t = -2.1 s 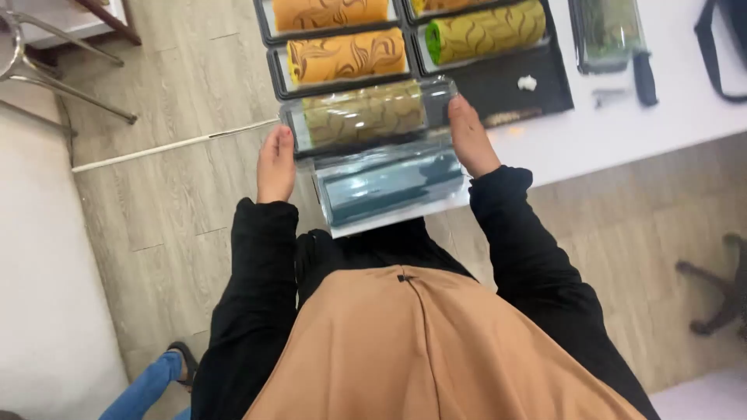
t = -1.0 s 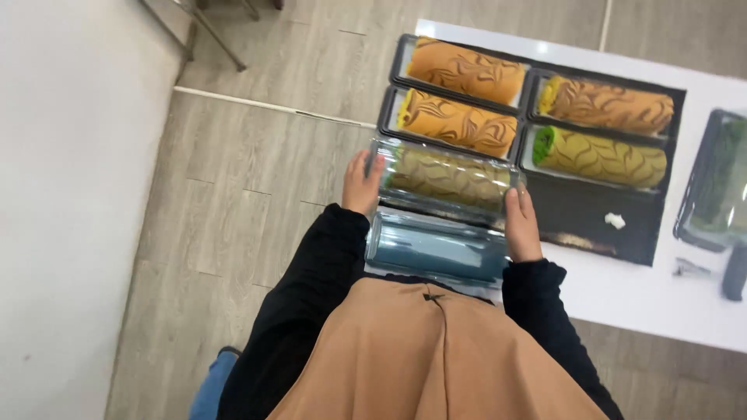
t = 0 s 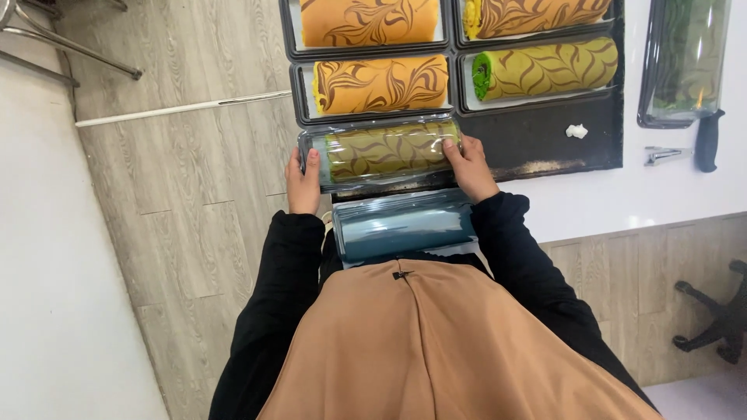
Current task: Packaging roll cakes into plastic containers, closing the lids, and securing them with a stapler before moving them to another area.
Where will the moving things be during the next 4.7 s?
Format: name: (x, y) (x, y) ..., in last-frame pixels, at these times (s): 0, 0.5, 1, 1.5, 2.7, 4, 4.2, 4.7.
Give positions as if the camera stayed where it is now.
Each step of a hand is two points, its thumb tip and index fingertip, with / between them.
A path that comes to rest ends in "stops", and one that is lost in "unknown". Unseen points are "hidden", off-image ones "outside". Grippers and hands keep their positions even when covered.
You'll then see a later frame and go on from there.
green roll cake in lidded plastic container: (382, 154) (375, 161) (359, 166) (357, 170) (330, 172) (388, 192) (436, 198) (544, 250)
left hand: (315, 149)/(296, 149) (314, 156)/(299, 158) (299, 162)/(291, 166) (275, 156)/(283, 155) (247, 176)/(257, 168) (268, 197)/(286, 175) (332, 212)/(342, 177) (468, 246)/(445, 201)
right hand: (444, 139)/(452, 131) (438, 137)/(449, 136) (422, 133)/(438, 143) (425, 133)/(440, 148) (407, 153)/(409, 156) (500, 148)/(479, 145) (562, 173)/(519, 162) (647, 262)/(623, 237)

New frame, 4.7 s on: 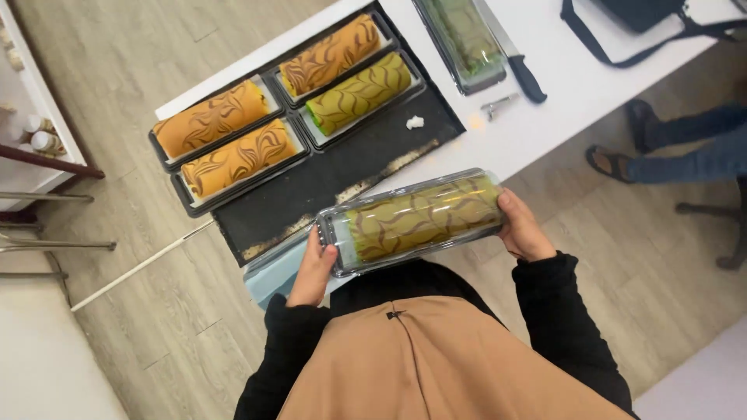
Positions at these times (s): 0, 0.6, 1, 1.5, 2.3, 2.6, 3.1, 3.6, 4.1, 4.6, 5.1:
green roll cake in lidded plastic container: (413, 222) (500, 187) (528, 134) (509, 156) (487, 145) (480, 152) (484, 152) (485, 162) (468, 180) (461, 184) (468, 185)
small metal stapler: (498, 106) (498, 106) (498, 106) (498, 106) (498, 106) (498, 106) (498, 106) (491, 109) (553, 184) (552, 179) (562, 178)
left hand: (328, 245)/(320, 221) (445, 203)/(411, 182) (470, 177)/(436, 162) (462, 181)/(425, 175) (460, 177)/(435, 159) (465, 186)/(439, 167) (462, 200)/(422, 166) (460, 211)/(425, 172) (433, 227)/(398, 204) (421, 249)/(420, 244) (446, 227)/(449, 228)
right hand: (499, 191)/(484, 182) (575, 161)/(562, 158) (601, 100)/(594, 89) (576, 118)/(565, 118) (526, 114)/(523, 98) (518, 115)/(514, 104) (514, 99)/(509, 90) (502, 111)/(494, 102) (541, 182)/(542, 177) (536, 171)/(538, 171) (541, 177)/(542, 171)

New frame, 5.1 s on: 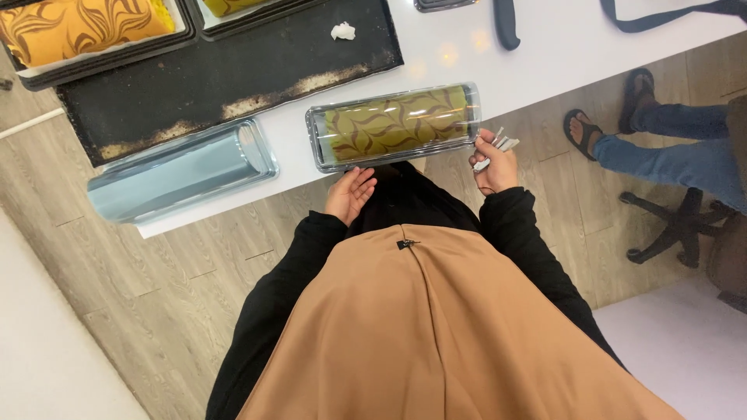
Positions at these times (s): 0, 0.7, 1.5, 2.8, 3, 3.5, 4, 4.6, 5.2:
green roll cake in lidded plastic container: (394, 126) (395, 128) (392, 130) (393, 138) (397, 139) (396, 138) (400, 147) (377, 150) (368, 147)
small metal stapler: (495, 149) (490, 143) (488, 146) (485, 139) (485, 140) (487, 140) (497, 137) (473, 119) (463, 119)
left hand: (358, 168)/(364, 170) (342, 155)/(312, 137) (335, 159)/(308, 141) (315, 173)/(327, 181) (324, 176)/(328, 180) (322, 184)/(320, 186) (331, 170)/(322, 168) (317, 181)/(302, 181) (311, 177)/(286, 172)
right hand: (476, 140)/(480, 134) (476, 132)/(477, 133) (477, 128)/(476, 129) (461, 131)/(469, 135) (464, 134)/(470, 137) (466, 133)/(469, 132) (477, 136)/(478, 136) (456, 123)/(454, 120) (439, 124)/(443, 125)

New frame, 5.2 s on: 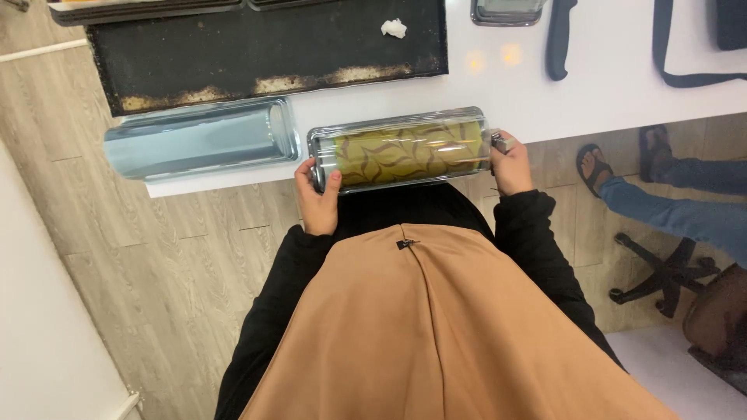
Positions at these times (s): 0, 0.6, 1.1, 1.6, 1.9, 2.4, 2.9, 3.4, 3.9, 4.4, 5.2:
green roll cake in lidded plastic container: (400, 152) (414, 140) (419, 132) (414, 129) (413, 128) (404, 128) (400, 137) (405, 137) stops
small metal stapler: (501, 144) (510, 132) (514, 130) (509, 132) (509, 131) (503, 134) (486, 179) (431, 194) (414, 186) (412, 186) (433, 193)
left hand: (338, 171)/(312, 161) (349, 161)/(328, 154) (375, 161)/(345, 114) (374, 162)/(358, 117) (365, 171)/(327, 157) (394, 166)/(393, 169) (391, 170)/(389, 173) (401, 173)/(395, 181) (403, 173)/(402, 186) (406, 176)/(406, 182) (410, 174)/(405, 177)
right hand: (475, 143)/(479, 145) (491, 128)/(492, 126) (493, 121)/(508, 99) (495, 119)/(496, 109) (494, 119)/(495, 110) (485, 120)/(490, 116) (506, 169)/(489, 163) (445, 180)/(425, 180) (418, 173)/(411, 176) (415, 174)/(414, 182) (435, 181)/(430, 180)

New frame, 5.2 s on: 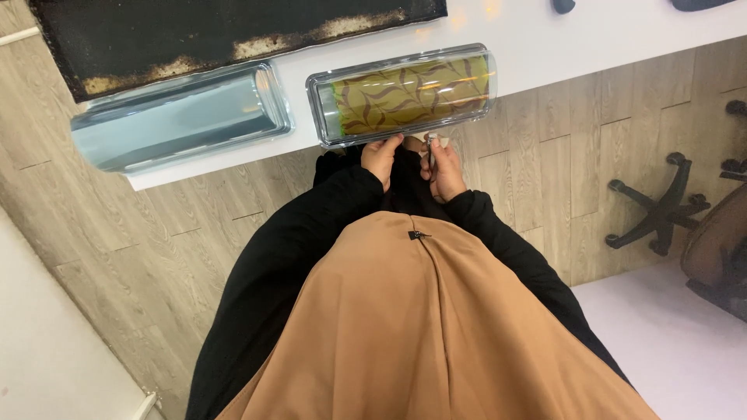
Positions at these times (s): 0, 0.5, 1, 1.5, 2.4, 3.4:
green roll cake in lidded plastic container: (402, 96) (409, 90) (407, 89) (454, 84) (479, 73) (486, 82)
small metal stapler: (433, 153) (470, 145) (504, 120) (570, 74) (445, 173) (445, 152)
left hand: (406, 136)/(400, 140) (416, 132)/(411, 140) (356, 139)/(363, 139) (378, 143)/(382, 144) (425, 124)/(423, 127) (440, 138)/(436, 144)
right hand: (434, 139)/(428, 139) (463, 122)/(464, 128) (489, 107)/(491, 107) (543, 78)/(553, 74) (464, 163)/(441, 159) (459, 141)/(450, 147)

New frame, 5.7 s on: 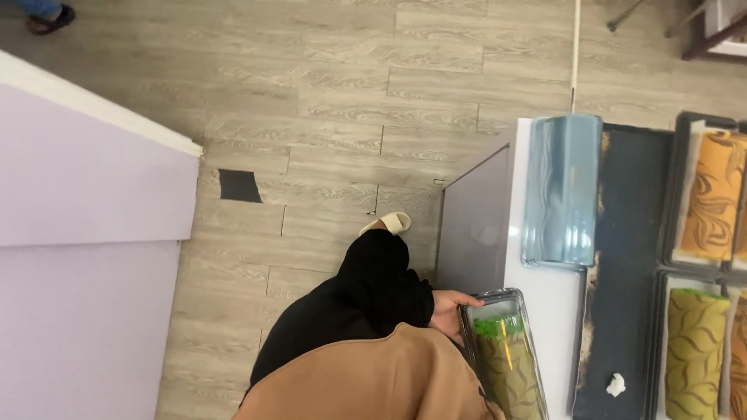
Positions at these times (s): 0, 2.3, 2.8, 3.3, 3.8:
green roll cake in lidded plastic container: (508, 371) outside outside outside outside
left hand: (478, 296)/(484, 308) outside outside outside outside

